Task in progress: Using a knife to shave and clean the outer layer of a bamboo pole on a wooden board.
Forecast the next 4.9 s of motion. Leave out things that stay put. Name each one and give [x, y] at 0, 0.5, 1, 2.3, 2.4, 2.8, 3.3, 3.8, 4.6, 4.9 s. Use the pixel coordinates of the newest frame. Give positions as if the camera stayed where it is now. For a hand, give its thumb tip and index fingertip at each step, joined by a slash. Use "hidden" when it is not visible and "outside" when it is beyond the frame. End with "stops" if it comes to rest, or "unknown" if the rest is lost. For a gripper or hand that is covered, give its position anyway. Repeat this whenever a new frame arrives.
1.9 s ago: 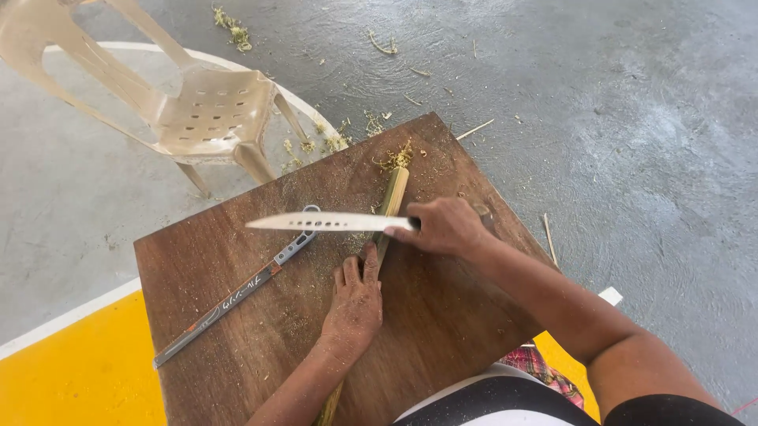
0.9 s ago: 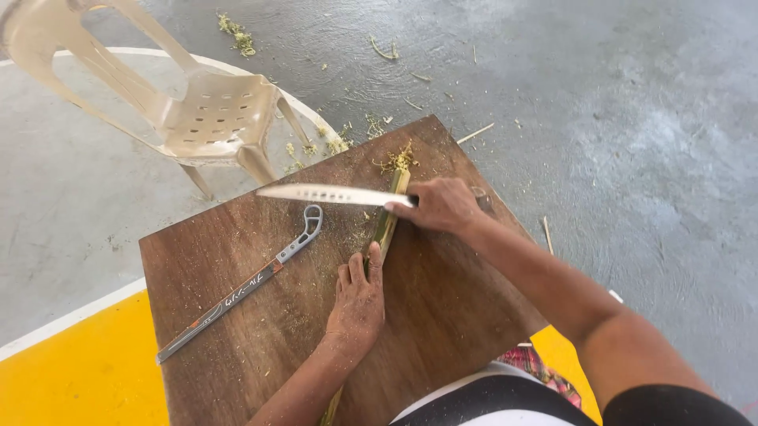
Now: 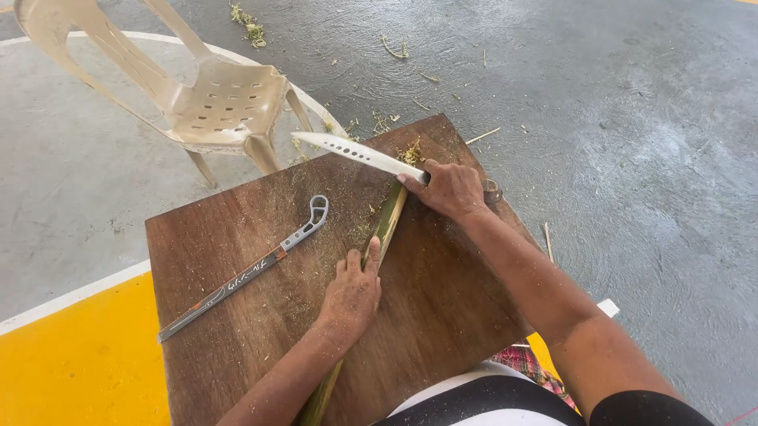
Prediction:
large knife with perforated blade: [383, 162] [365, 216] [373, 168] [381, 176] [379, 173] [374, 184] [354, 212] [366, 191] [360, 217] [376, 183]
right hand: [401, 180]/[428, 181] [398, 226]/[421, 219] [396, 191]/[420, 187] [403, 192]/[422, 194] [399, 189]/[414, 186] [396, 198]/[418, 193] [381, 226]/[397, 218] [394, 210]/[415, 204] [394, 230]/[421, 228] [400, 199]/[425, 204]

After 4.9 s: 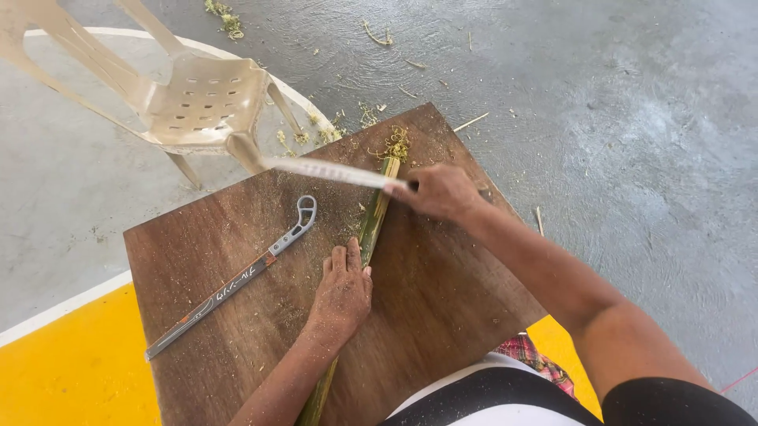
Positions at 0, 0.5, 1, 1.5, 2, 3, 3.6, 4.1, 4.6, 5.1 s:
large knife with perforated blade: [364, 178] [359, 199] [380, 170] [360, 187] [347, 220] [370, 159] [355, 194] [360, 205] [375, 161] [390, 161]
left hand: [364, 272]/[349, 242] [366, 269]/[348, 238] [369, 265]/[346, 244] [364, 264]/[346, 258] [364, 267]/[346, 257] [366, 268]/[347, 258] [363, 264]/[347, 260] stops
right hand: [389, 193]/[415, 197] [389, 212]/[404, 203] [410, 188]/[438, 188] [384, 202]/[417, 211] [378, 231]/[406, 226] [394, 177]/[418, 183] [380, 210]/[397, 200] [392, 217]/[408, 210] [402, 175]/[426, 182] [416, 176]/[446, 193]

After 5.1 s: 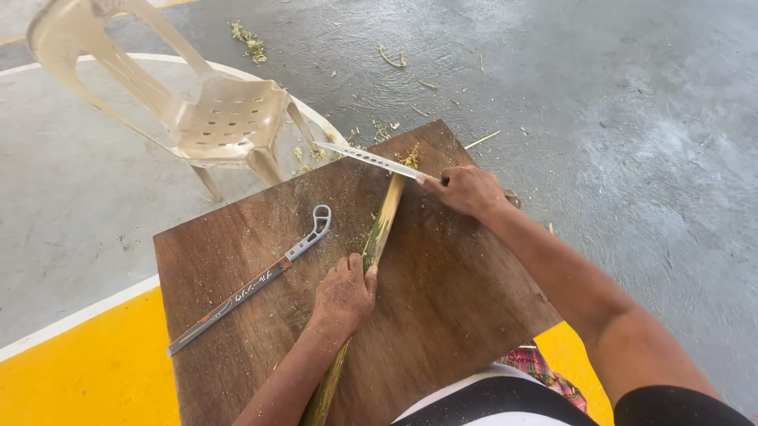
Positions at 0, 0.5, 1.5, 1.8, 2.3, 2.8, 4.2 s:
large knife with perforated blade: [396, 168] [400, 205] [409, 201] [407, 202] [388, 218] [366, 218] [367, 186]
green bamboo pole: [373, 252] [382, 242] [387, 240] [387, 246] stops
left hand: [373, 266]/[357, 266] [371, 293]/[365, 246] [381, 292]/[375, 247] [384, 288]/[377, 246] [388, 281]/[365, 248] stops
right hand: [421, 182]/[451, 199] [428, 226]/[453, 205] [432, 224]/[456, 203] [432, 223]/[456, 202] [417, 238]/[444, 229] [393, 234]/[416, 220] [395, 203]/[416, 197]

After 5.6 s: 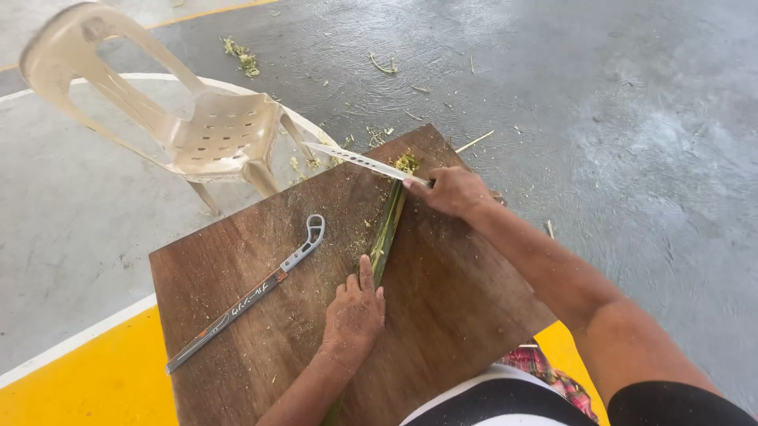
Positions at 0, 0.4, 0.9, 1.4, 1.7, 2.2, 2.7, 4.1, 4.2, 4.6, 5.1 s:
large knife with perforated blade: [390, 172] [404, 167] [403, 177] [386, 218] [368, 239] [371, 206] [374, 189] [361, 210] [378, 164] [365, 258] [380, 209]
left hand: [383, 291]/[360, 256] [381, 294]/[361, 259] [384, 292]/[361, 258] [380, 290]/[356, 260] [377, 290]/[356, 260] [377, 292]/[355, 263] [378, 289]/[355, 259] [377, 292]/[355, 261] [378, 291]/[356, 258] [376, 288]/[348, 267] [374, 286]/[355, 286]
right hand: [408, 182]/[430, 189] [419, 178]/[453, 192] [418, 195]/[451, 197] [408, 239]/[434, 227] [395, 255]/[428, 251] [397, 225]/[419, 218] [396, 208]/[418, 209] [390, 221]/[408, 214] [396, 180]/[419, 189] [398, 270]/[422, 262] [410, 229]/[430, 226]

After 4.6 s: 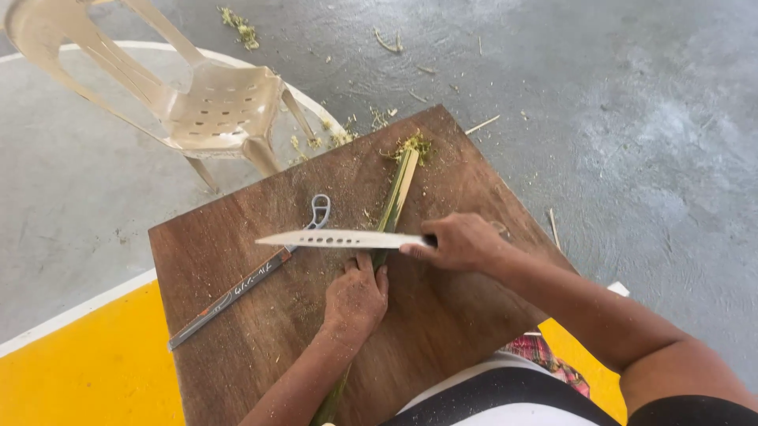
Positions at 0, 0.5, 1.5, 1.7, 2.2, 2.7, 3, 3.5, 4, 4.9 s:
large knife with perforated blade: [371, 240] [388, 191] [393, 184] [390, 194] [395, 197] [403, 158] [404, 152] [400, 202] [401, 201] [381, 212]
green bamboo pole: [379, 256] [376, 248] [376, 250] [377, 251] [376, 249] [378, 251] [378, 250] [383, 250] [387, 240] [385, 241]
left hand: [381, 270]/[353, 249] [379, 269]/[360, 268] [380, 271]/[359, 269] [380, 270]/[360, 263] [381, 272]/[360, 267] [381, 269]/[360, 265] [380, 268]/[360, 262] [386, 272]/[365, 265] [386, 278]/[372, 240] [374, 294]/[374, 243]
right hand: [405, 253]/[428, 246] [418, 212]/[438, 210] [423, 193]/[443, 194] [423, 201]/[444, 202] [424, 207]/[441, 203] [428, 183]/[441, 183] [427, 178]/[447, 184] [419, 220]/[450, 211] [420, 219]/[445, 204] [408, 227]/[438, 224]

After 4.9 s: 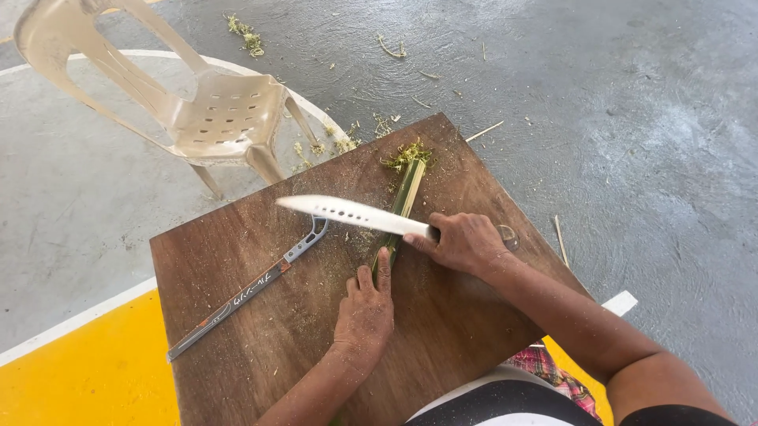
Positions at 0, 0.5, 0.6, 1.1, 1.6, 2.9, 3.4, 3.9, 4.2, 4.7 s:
large knife with perforated blade: [383, 221] [376, 210] [388, 167] [383, 174] [387, 217] [371, 249] [374, 211] [398, 162] [392, 164] [404, 165]
right hand: [410, 237]/[440, 235] [410, 207]/[421, 194] [411, 193]/[424, 184] [403, 192]/[425, 190] [421, 231]/[445, 226] [411, 252]/[436, 246] [401, 222]/[420, 213] [417, 187]/[428, 181] [416, 193]/[432, 190] [423, 181]/[449, 192]

